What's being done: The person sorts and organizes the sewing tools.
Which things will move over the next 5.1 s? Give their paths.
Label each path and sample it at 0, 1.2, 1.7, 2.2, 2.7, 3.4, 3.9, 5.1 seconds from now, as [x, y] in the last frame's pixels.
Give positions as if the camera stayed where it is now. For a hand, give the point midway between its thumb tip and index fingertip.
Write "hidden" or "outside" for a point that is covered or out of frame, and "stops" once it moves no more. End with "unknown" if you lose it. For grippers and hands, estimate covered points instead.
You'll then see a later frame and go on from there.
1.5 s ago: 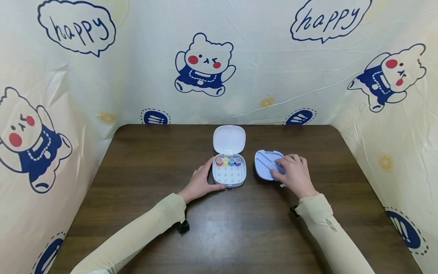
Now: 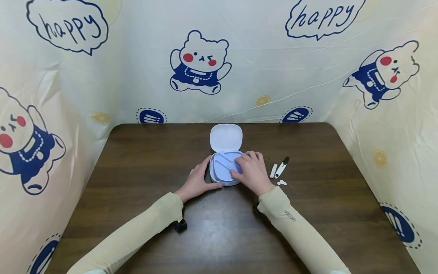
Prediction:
right hand: [227, 166] [223, 168] [223, 169] [223, 169] [223, 170] [229, 166] [247, 163] [277, 169]

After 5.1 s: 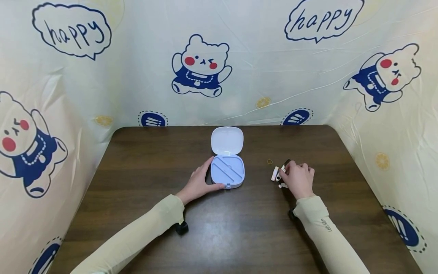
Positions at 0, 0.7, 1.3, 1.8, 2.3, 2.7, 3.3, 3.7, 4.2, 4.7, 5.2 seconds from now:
small white needle case: [275, 174] [275, 174] [275, 174] [274, 174] [271, 173] [271, 172] [266, 174] [261, 171] [256, 169] [247, 169] [236, 170]
right hand: [278, 171] [277, 172] [272, 168] [272, 168] [268, 172] [265, 179] [263, 178] [258, 177] [254, 175] [244, 174] [233, 174]

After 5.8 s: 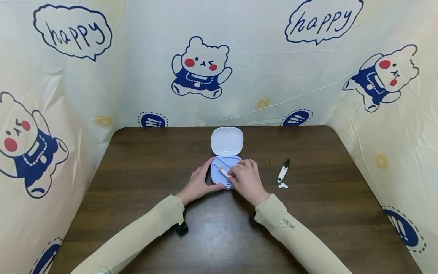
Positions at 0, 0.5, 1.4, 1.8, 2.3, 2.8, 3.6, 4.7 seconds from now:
right hand: [222, 178] [219, 178] [220, 178] [222, 179] [223, 179] [235, 170] [259, 159] [263, 162]

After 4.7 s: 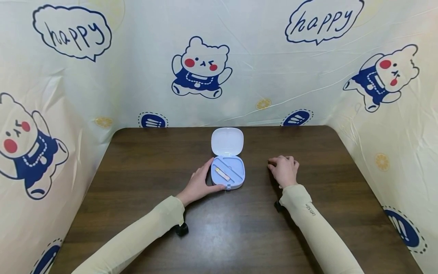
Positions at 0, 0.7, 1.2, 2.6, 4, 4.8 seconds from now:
brass thimble ring: [269, 164] [266, 166] [259, 167] [234, 171] [217, 177] [219, 178]
right hand: [263, 162] [261, 166] [254, 168] [229, 174] [210, 178] [212, 177]

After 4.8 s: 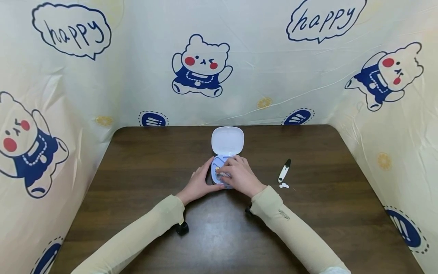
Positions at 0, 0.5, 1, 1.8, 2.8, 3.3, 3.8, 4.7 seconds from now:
black and white thread snips: [284, 170] [284, 170] [284, 170] hidden [284, 170] [278, 166] [275, 166] [268, 165]
right hand: [212, 176] [225, 171] [239, 170] [265, 170] [277, 173] [275, 175] [274, 172] [268, 172]

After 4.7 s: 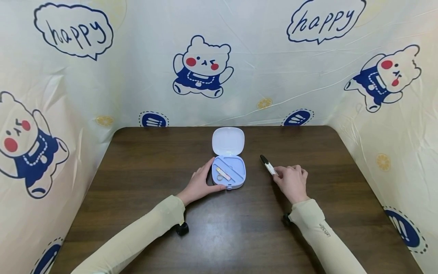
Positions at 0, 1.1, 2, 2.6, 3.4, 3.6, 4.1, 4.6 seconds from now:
black and white thread snips: [269, 166] [254, 166] [235, 167] [229, 168] stops
right hand: [269, 172] [253, 172] [236, 174] [229, 173] [227, 172] [227, 172] [230, 175] [230, 176]

